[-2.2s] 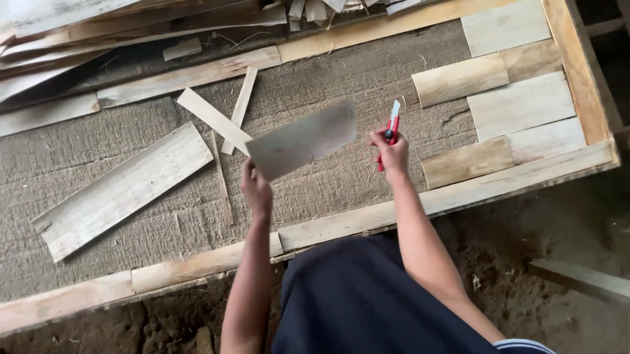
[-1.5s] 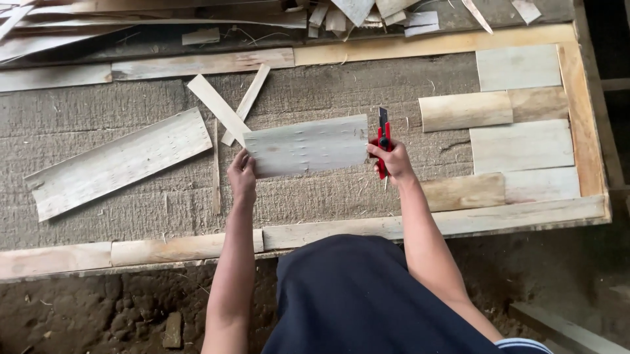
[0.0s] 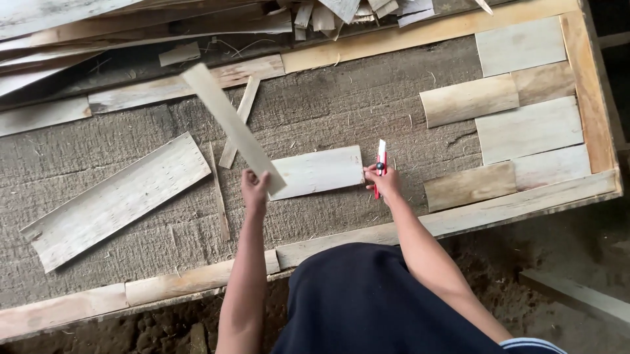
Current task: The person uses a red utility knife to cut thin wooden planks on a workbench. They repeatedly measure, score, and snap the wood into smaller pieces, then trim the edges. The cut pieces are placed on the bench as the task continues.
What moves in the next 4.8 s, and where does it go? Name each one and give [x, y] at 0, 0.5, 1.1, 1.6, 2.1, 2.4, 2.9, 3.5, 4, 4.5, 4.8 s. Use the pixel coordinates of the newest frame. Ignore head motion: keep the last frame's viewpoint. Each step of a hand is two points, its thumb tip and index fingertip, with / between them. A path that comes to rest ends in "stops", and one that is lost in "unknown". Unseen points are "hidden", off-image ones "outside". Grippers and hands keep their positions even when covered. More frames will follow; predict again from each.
red utility knife: [380, 169] [366, 183] [371, 185] [372, 188] [370, 188] [370, 187] [372, 187] [369, 184] [370, 181] [361, 160] [358, 158]
narrow cream wood strip: [233, 129] [335, 156] [344, 159] stops
left hand: [268, 171]/[259, 169] [348, 196]/[336, 190] [348, 182]/[339, 158] [352, 186]/[347, 158] stops
right hand: [366, 175]/[370, 169] [351, 191]/[357, 190] [359, 195]/[361, 190] [361, 195]/[362, 192] [361, 195]/[362, 192] [360, 195]/[361, 193] [364, 196]/[364, 193] [363, 196]/[362, 195] [363, 188]/[365, 193] [354, 171]/[361, 172] [351, 169]/[358, 171]

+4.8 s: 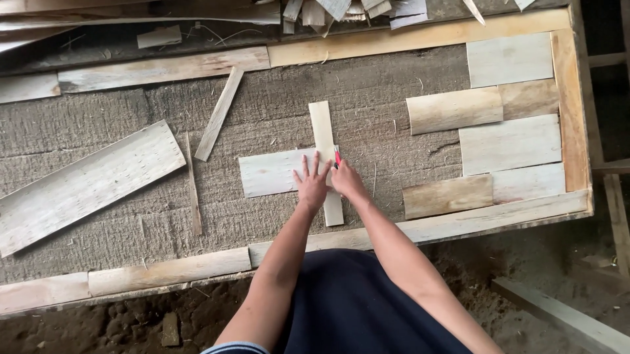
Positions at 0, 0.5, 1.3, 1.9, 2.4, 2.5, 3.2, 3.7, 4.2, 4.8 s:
red utility knife: [338, 160] [342, 194] [339, 159] [340, 169] [345, 200] [345, 201] [345, 163] [340, 156] [342, 178] [347, 205]
right hand: [329, 172]/[338, 173] [338, 205]/[343, 206] [334, 168]/[340, 173] [336, 177]/[339, 183] [341, 209]/[344, 213] [342, 209]/[344, 214] [341, 171]/[347, 173] [335, 164]/[342, 165] [336, 186]/[343, 188] [340, 213]/[350, 212]

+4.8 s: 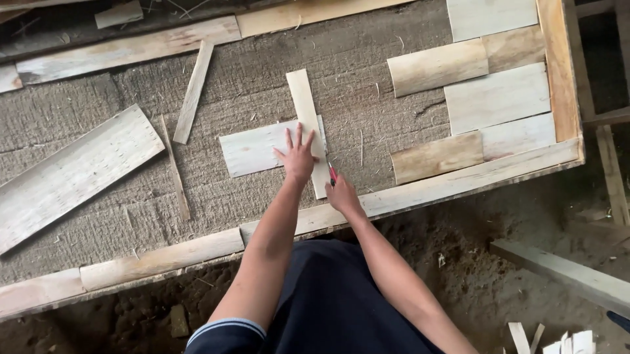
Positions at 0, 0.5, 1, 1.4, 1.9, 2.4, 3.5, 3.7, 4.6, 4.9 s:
red utility knife: [333, 175] [346, 167] [355, 157] [350, 160] [298, 190] stops
short wide pale wood sheet: [272, 147] [272, 147] [271, 146] [270, 145] [248, 160] [243, 171] [198, 191] [197, 191] [183, 192] [190, 194]
narrow cream wood strip: [309, 134] [319, 131] [333, 117] stops
left hand: [318, 161]/[313, 132] [306, 168]/[293, 122] [291, 169]/[283, 123] [286, 166]/[280, 120] [263, 188]/[253, 137] [253, 154]/[248, 140] [235, 162]/[233, 168] [233, 162]/[231, 170] [215, 154]/[213, 161] [211, 153]/[213, 160]
right hand: [325, 182]/[336, 181] [329, 186]/[346, 174] [337, 175]/[356, 161] [342, 171]/[350, 165] [307, 147]/[308, 147] [280, 149]/[282, 152] [238, 164]/[236, 169] [243, 162]/[240, 166] [224, 171]/[225, 178] [222, 168]/[221, 175]

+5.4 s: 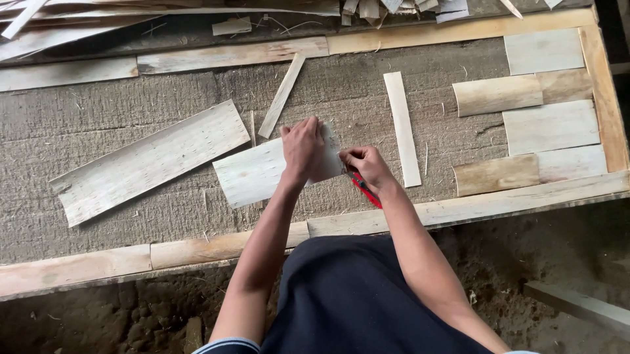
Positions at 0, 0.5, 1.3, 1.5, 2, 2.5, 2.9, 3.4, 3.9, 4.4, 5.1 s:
short wide pale wood sheet: [280, 165] [276, 162] [271, 165] [275, 165] [278, 166] [283, 170] [296, 172] [311, 174] [307, 178] [322, 177] [326, 181]
left hand: [321, 124]/[319, 133] [316, 119]/[314, 126] [314, 120]/[312, 128] [315, 121]/[313, 128] [312, 118]/[312, 127] [320, 121]/[318, 131] [324, 128]/[321, 138] [313, 124]/[315, 132] [310, 129]/[312, 137] [310, 128]/[313, 135] [323, 135]/[325, 132]
right hand: [337, 154]/[336, 159] [344, 150]/[340, 157] [338, 157]/[336, 160] [339, 157]/[336, 161] [339, 159]/[338, 163] [331, 147]/[342, 132] [332, 151]/[339, 136] [341, 148]/[351, 136] [342, 147]/[344, 142] [341, 152]/[347, 139] [351, 154]/[353, 150]

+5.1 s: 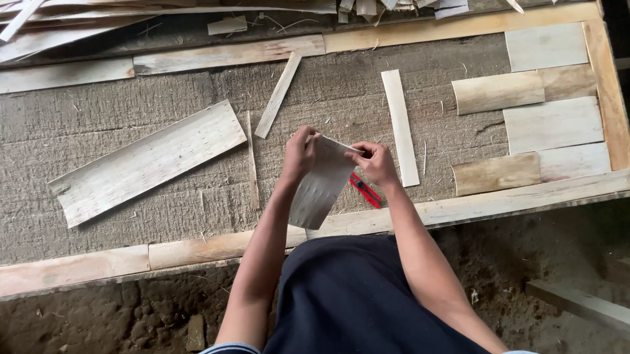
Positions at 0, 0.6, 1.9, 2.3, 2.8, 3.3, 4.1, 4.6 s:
red utility knife: [364, 190] [364, 190] [364, 190] [358, 184] [346, 157] [319, 142] [311, 138] [314, 143]
short wide pale wood sheet: [322, 182] [294, 147] [295, 176] [283, 172] stops
left hand: [318, 136]/[320, 133] [317, 156]/[331, 150] [319, 194]/[323, 151] [309, 188]/[311, 146] [308, 182]/[307, 146] [308, 175]/[309, 145] [310, 173]/[309, 145] [314, 176]/[307, 143]
right hand: [346, 155]/[348, 150] [345, 155]/[351, 136] [336, 150]/[338, 146] [342, 180]/[355, 171] [341, 166]/[346, 162] [319, 154]/[328, 152] [312, 155]/[322, 151] [316, 161]/[326, 158]

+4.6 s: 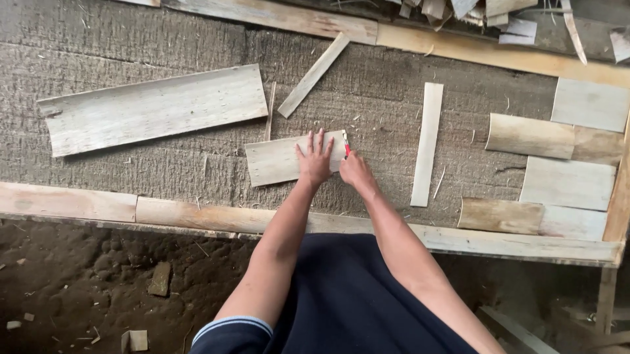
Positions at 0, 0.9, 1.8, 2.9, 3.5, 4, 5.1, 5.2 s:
red utility knife: [348, 151] [351, 173] [376, 179] [390, 171] [396, 179] [440, 192] [400, 203] [417, 200]
short wide pale wood sheet: [296, 158] [296, 158] [303, 165] [321, 172] [324, 172] [345, 150] [314, 148] [331, 151]
narrow cream wood strip: [427, 145] [427, 145] [427, 145] [427, 145] [427, 145] [428, 139] [314, 110] hidden
left hand: [330, 176]/[332, 141] [330, 175]/[332, 141] [334, 190]/[339, 144] [345, 207]/[364, 161] [341, 174]/[344, 147] [332, 151]/[331, 148] [346, 136]/[366, 133] [365, 135]/[387, 131]
right hand: [340, 166]/[350, 164] [343, 185]/[353, 183] [357, 180]/[365, 184] [376, 164]/[378, 166] [375, 176]/[381, 174] [412, 193]/[432, 192] [381, 181]/[371, 190] [389, 187]/[388, 189]

